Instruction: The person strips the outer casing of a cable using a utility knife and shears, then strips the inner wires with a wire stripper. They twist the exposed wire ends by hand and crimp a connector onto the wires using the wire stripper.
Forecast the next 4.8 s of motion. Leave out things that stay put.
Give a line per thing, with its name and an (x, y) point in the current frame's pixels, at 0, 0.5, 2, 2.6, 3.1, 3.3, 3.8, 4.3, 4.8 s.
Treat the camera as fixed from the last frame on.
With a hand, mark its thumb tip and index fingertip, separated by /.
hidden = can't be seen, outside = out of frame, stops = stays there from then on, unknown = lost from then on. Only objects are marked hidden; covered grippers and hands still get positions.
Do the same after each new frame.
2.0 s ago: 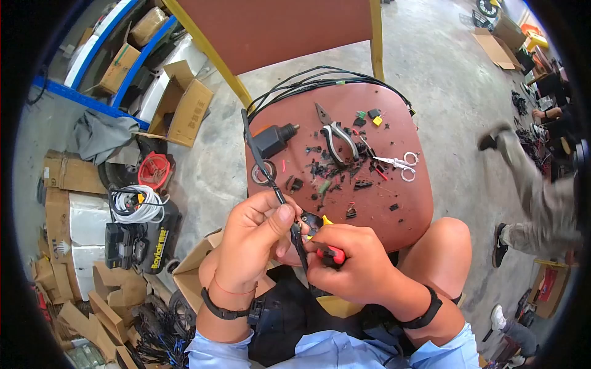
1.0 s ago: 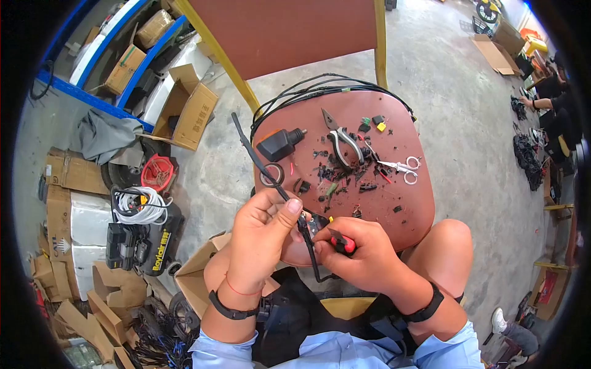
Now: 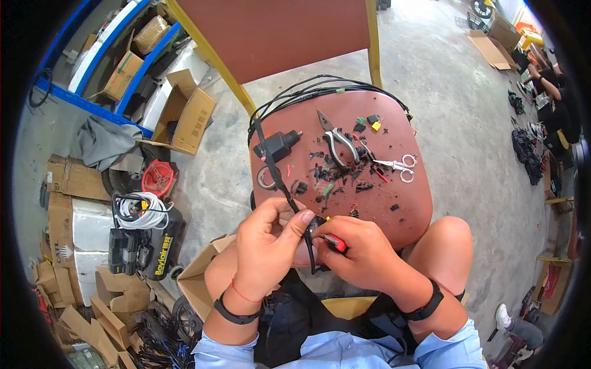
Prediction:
black cable with connectors: (301, 221) (305, 224) (301, 224) (348, 216) (353, 219) (349, 220) (369, 226) (365, 259) (356, 264)
red and black utility knife: (333, 243) (331, 245) (332, 246) (381, 209) (383, 217) (381, 217) (380, 247) (374, 286) (394, 267)
left hand: (309, 215)/(304, 208) (312, 220)/(308, 213) (297, 210)/(304, 212) (354, 234)/(361, 228) (334, 243)/(336, 272) (326, 243)/(325, 270) (358, 246)/(358, 240) (343, 268)/(353, 270) (336, 272)/(353, 275)
right hand: (322, 252)/(322, 237) (320, 256)/(327, 240) (323, 257)/(337, 248) (362, 206)/(364, 203) (365, 209)/(374, 200) (363, 209)/(371, 200) (365, 246)/(379, 234) (369, 271)/(375, 269) (357, 275)/(368, 265)

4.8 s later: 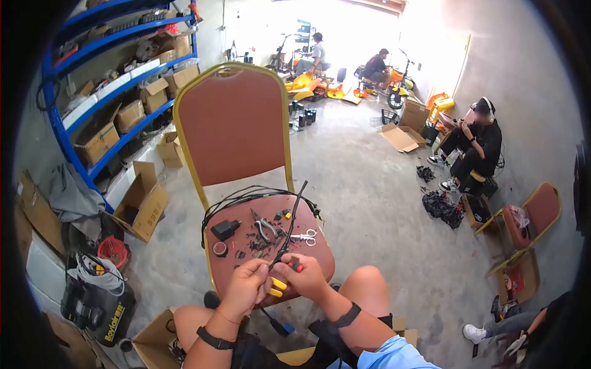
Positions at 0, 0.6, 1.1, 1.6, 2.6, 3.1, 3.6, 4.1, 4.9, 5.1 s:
black cable with connectors: (274, 263) (297, 256) (277, 240) (278, 236) (297, 261) (278, 257) (281, 253) (275, 248) (230, 238) (237, 238)
red and black utility knife: (295, 265) (320, 255) (291, 218) (295, 208) (325, 227) (323, 217) (335, 203) (330, 201) (297, 220) (284, 217)
left hand: (264, 265)/(274, 269) (291, 264)/(293, 257) (267, 244)/(270, 244) (268, 243)/(272, 245) (286, 260)/(289, 266) (267, 258)/(269, 263) (269, 259)/(273, 260) (260, 256)/(262, 258) (238, 248)/(235, 252) (258, 244)/(249, 244)
right hand: (276, 268)/(282, 268) (308, 271)/(308, 260) (285, 247)/(286, 240) (289, 247)/(288, 241) (325, 264)/(322, 254) (326, 242)/(325, 236) (339, 226)/(339, 220) (336, 223)/(338, 218) (292, 247)/(294, 241) (272, 250)/(278, 249)

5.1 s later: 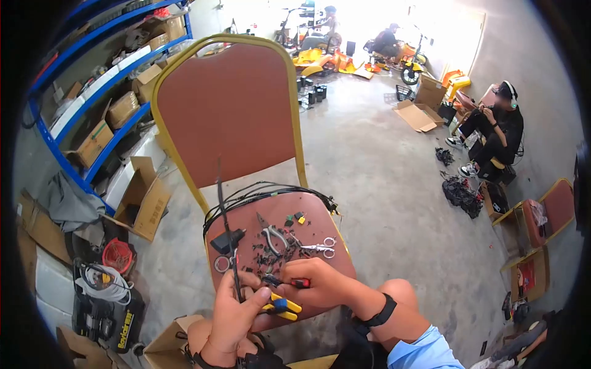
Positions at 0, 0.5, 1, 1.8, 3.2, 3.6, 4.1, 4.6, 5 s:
black cable with connectors: (236, 279) (225, 305) (233, 290) (269, 243) (185, 283) (228, 281) (234, 269) (230, 271) (237, 281)
red and black utility knife: (299, 282) (297, 299) (278, 275) (311, 247) (289, 265) (299, 266) stops
small silver scissors: (319, 247) (319, 247) (319, 247) (319, 247) (319, 247) (319, 247) (312, 247) (304, 249) (305, 285)
left hand: (265, 286)/(253, 284) (238, 292)/(238, 290) (252, 284)/(251, 276) (298, 234)/(291, 232) (200, 275)/(199, 259) (254, 278)/(257, 265) (256, 269)/(258, 257) (251, 265)/(248, 258) (258, 270)/(253, 265)
right hand: (283, 292)/(290, 288) (272, 312)/(276, 313) (259, 286)/(269, 288) (296, 234)/(299, 211) (292, 288)/(298, 280) (327, 250)/(323, 244) (325, 246)/(325, 243) (307, 262)/(306, 241) (295, 301)/(295, 279)

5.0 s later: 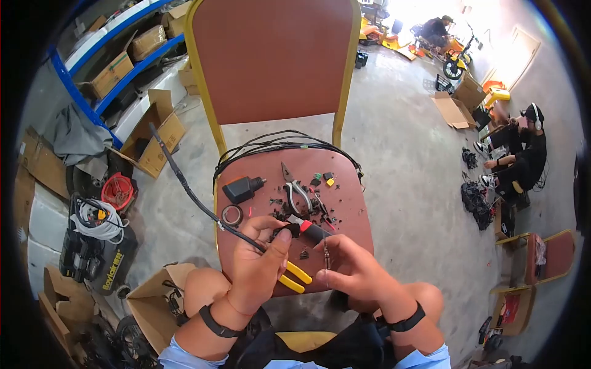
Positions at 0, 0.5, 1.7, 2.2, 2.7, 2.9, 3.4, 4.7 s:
small silver scissors: (327, 258) (305, 268) (302, 252) (305, 252) (302, 252) (303, 251) stops
left hand: (284, 233)/(278, 225) (294, 243)/(282, 235) (288, 237)/(275, 230) (289, 239)/(277, 232) (289, 238)/(277, 233) (290, 240)/(278, 234) (293, 241)/(282, 236) (296, 244)/(286, 238)
right hand: (318, 278)/(320, 249) (298, 290)/(300, 258) (293, 270)/(296, 253) (296, 270)/(299, 253) (299, 270)/(302, 247) (301, 271)/(305, 247) (303, 272)/(309, 246) (307, 272)/(308, 244)

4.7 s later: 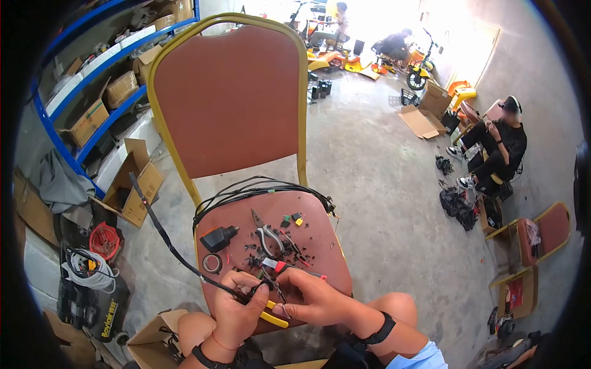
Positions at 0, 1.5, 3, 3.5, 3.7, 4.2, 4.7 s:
black cable with connectors: (231, 292) (233, 290) (241, 293) (243, 295) (242, 293) (239, 293) (245, 293)
small silver scissors: (280, 293) (283, 286) (298, 268) (300, 270) (301, 266) (295, 264) (296, 266)
left hand: (266, 287)/(255, 283) (267, 287)/(257, 282) (274, 293)/(270, 283) (277, 296)/(277, 290) (277, 295)/(276, 289) (268, 295)/(269, 288) (258, 300)/(265, 298)
right hand: (278, 311)/(277, 286) (282, 305)/(280, 283) (289, 283)/(286, 264) (292, 286)/(290, 269) (292, 286)/(288, 269) (291, 283)/(284, 270) (294, 288)/(286, 273)

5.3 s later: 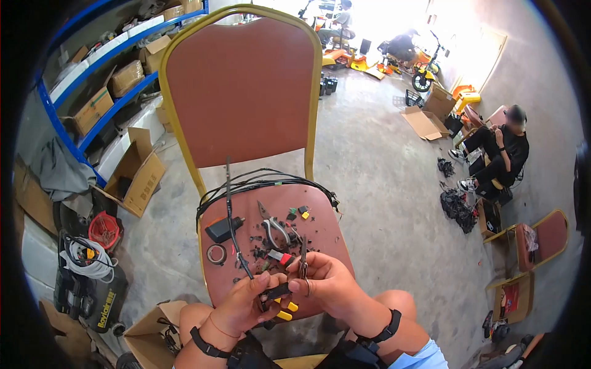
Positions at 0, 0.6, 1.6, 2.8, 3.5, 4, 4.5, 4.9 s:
black cable with connectors: (248, 273) (247, 276) (223, 268) stops
small silver scissors: (303, 262) (302, 251) (278, 277) (275, 277) stops
left hand: (261, 273)/(281, 290) (280, 278)/(280, 271) (253, 261)/(256, 260) (258, 266)/(259, 263) (255, 264)/(256, 264) stops
right hand: (295, 283)/(290, 268) (293, 267)/(290, 256) (271, 293)/(270, 274) (269, 293)/(270, 274) (268, 294)/(267, 277) stops

